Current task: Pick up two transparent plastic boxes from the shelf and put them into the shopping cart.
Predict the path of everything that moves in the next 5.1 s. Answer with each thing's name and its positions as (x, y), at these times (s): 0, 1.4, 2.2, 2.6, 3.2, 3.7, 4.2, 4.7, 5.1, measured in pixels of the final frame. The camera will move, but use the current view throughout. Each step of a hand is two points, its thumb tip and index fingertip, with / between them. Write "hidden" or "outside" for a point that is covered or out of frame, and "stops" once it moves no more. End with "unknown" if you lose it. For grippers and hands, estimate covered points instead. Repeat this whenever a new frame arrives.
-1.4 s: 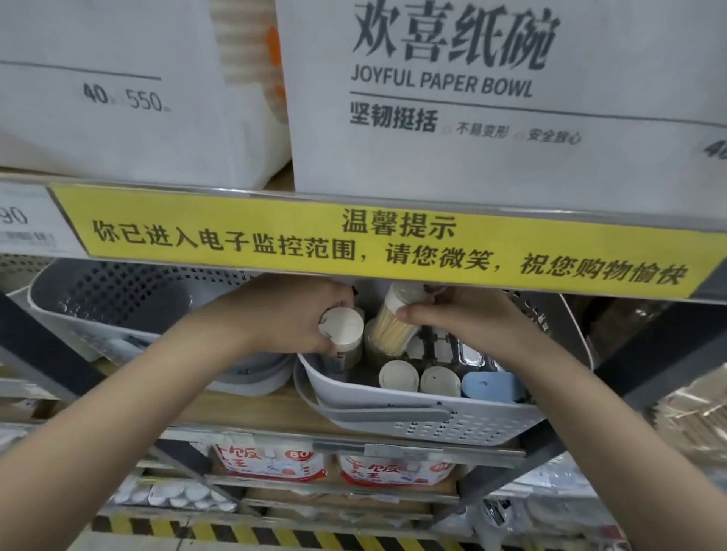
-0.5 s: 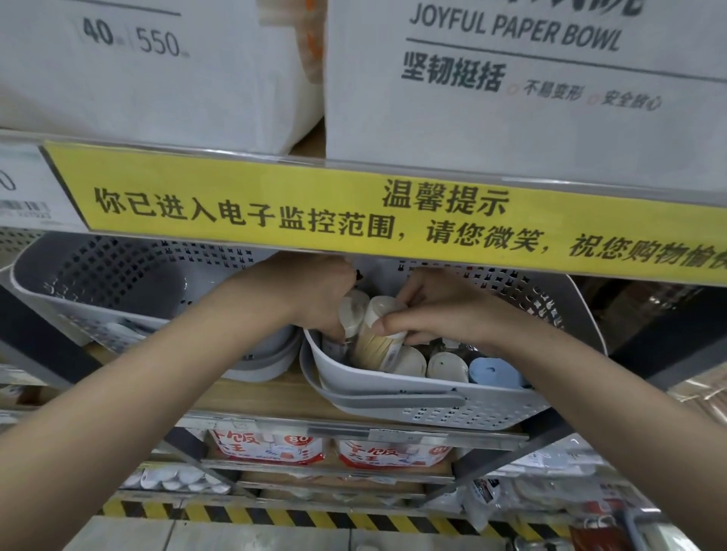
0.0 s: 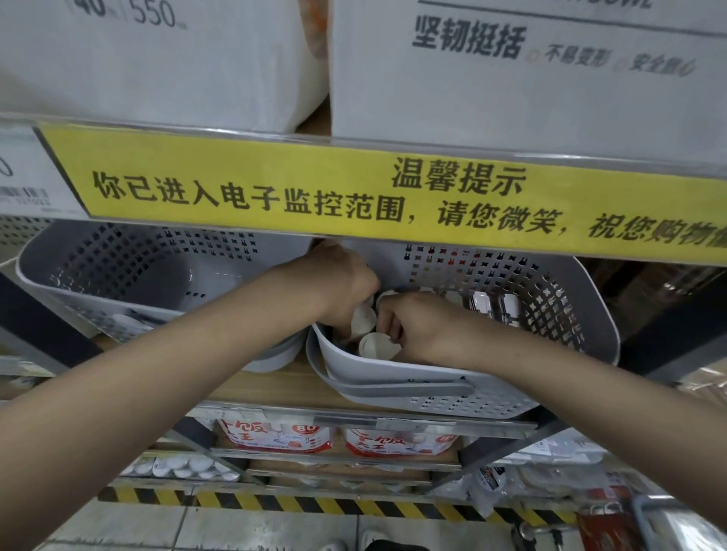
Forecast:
white-lidded clear toothpick jar: (500, 302) (500, 302) (500, 302) (500, 302) (500, 302) (500, 302) (500, 302) outside outside
white-lidded clear toothpick jar: (513, 308) (513, 308) (513, 308) (513, 308) (513, 308) (513, 308) (513, 308) outside outside
left hand: (351, 330)/(358, 302) (376, 297)/(381, 282) outside outside outside outside outside outside outside
right hand: (377, 357)/(385, 344) (418, 310)/(415, 312) outside outside outside outside outside outside outside

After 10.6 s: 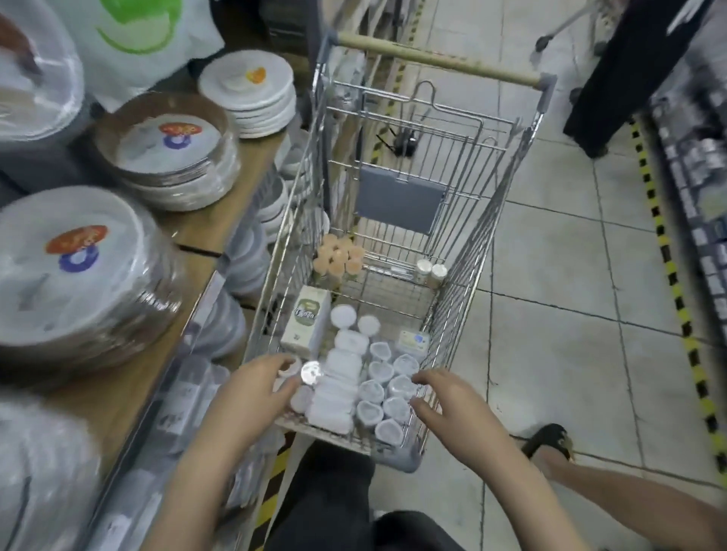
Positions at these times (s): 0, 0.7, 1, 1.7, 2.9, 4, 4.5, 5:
white-lidded clear toothpick jar: (421, 272) (421, 272) (422, 269) (406, 274) (272, 490) hidden hidden hidden
white-lidded clear toothpick jar: (437, 275) (437, 275) (436, 272) (425, 282) (380, 383) hidden hidden hidden
left hand: (298, 374)/(296, 352) (395, 269)/(396, 267) (413, 267)/(417, 257) (410, 274)/(406, 261) (299, 516)/(250, 493) unknown
right hand: (411, 394)/(407, 375) (428, 283)/(432, 279) (429, 273)/(441, 263) (422, 279)/(434, 269) (375, 416)/(359, 371) unknown

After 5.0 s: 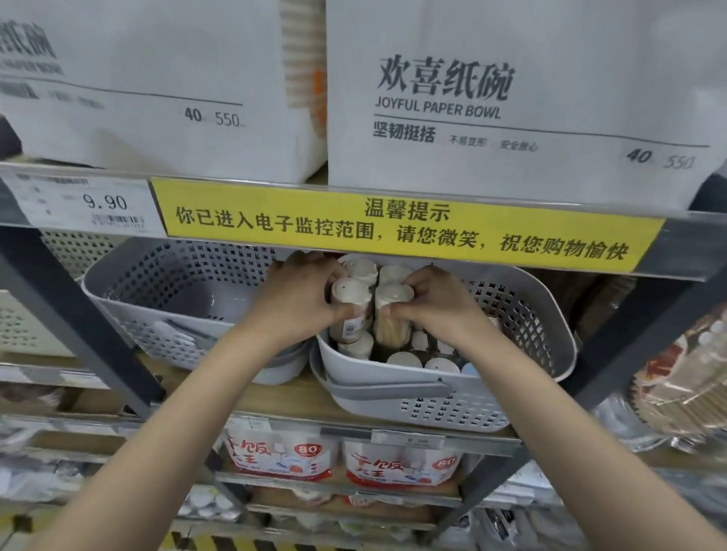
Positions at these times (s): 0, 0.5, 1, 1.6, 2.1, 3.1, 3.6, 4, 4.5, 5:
white-lidded clear toothpick jar: (349, 308) (348, 309) (354, 311) (353, 312) (362, 324) stops
left hand: (364, 306)/(347, 279) (360, 309)/(352, 274) (367, 311)/(361, 268) (361, 314)/(358, 272) (546, 442)/(557, 393) outside outside outside outside outside
right hand: (382, 308)/(401, 293) (375, 312)/(402, 287) (384, 317)/(408, 289) (394, 315)/(417, 286) (638, 482)/(640, 440) outside outside outside outside outside

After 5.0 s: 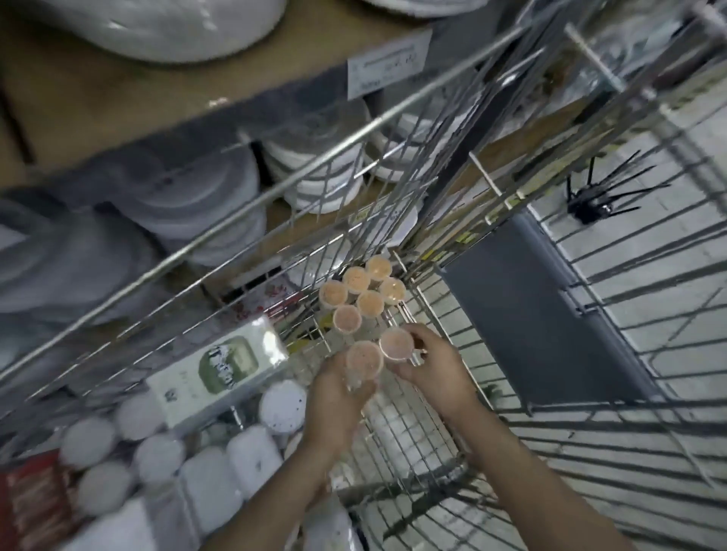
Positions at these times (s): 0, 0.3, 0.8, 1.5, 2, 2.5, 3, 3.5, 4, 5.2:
orange-topped clear toothpick jar: (363, 364) (218, 493) hidden hidden hidden hidden hidden hidden hidden hidden
orange-topped clear toothpick jar: (398, 345) (330, 487) hidden hidden hidden hidden hidden hidden hidden hidden
left hand: (378, 379)/(366, 351) (264, 542)/(226, 455) unknown
right hand: (384, 366)/(393, 332) (297, 536)/(329, 439) unknown

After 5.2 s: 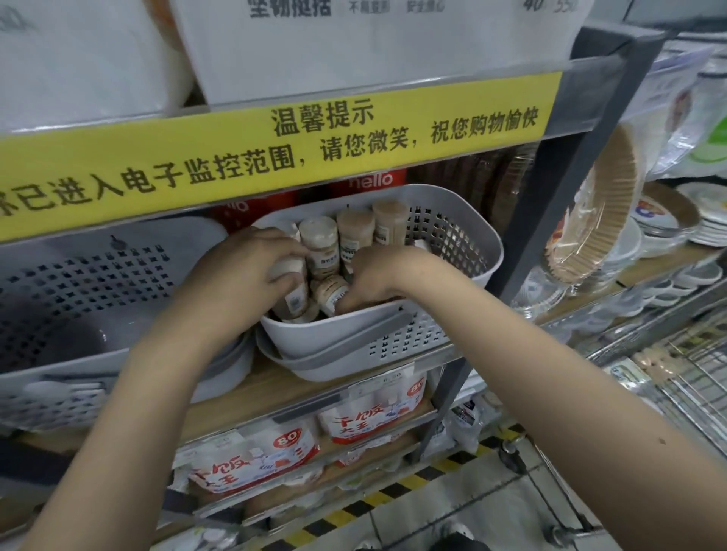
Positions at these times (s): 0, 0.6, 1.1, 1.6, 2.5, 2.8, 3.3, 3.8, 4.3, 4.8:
white-lidded clear toothpick jar: (333, 295) (326, 272) (328, 273) (334, 274) (334, 278) hidden hidden hidden hidden hidden
left hand: (299, 270)/(309, 245) (303, 278)/(304, 249) (304, 276)/(303, 248) (308, 274)/(307, 250) (306, 265)/(308, 240) (425, 271)/(420, 241) outside outside outside (672, 387)/(655, 380)
right hand: (333, 309)/(364, 295) (327, 281)/(331, 231) (333, 274)/(331, 241) (334, 275)/(333, 241) (339, 255)/(344, 225) (523, 274)/(517, 241) outside outside outside (687, 383)/(676, 370)

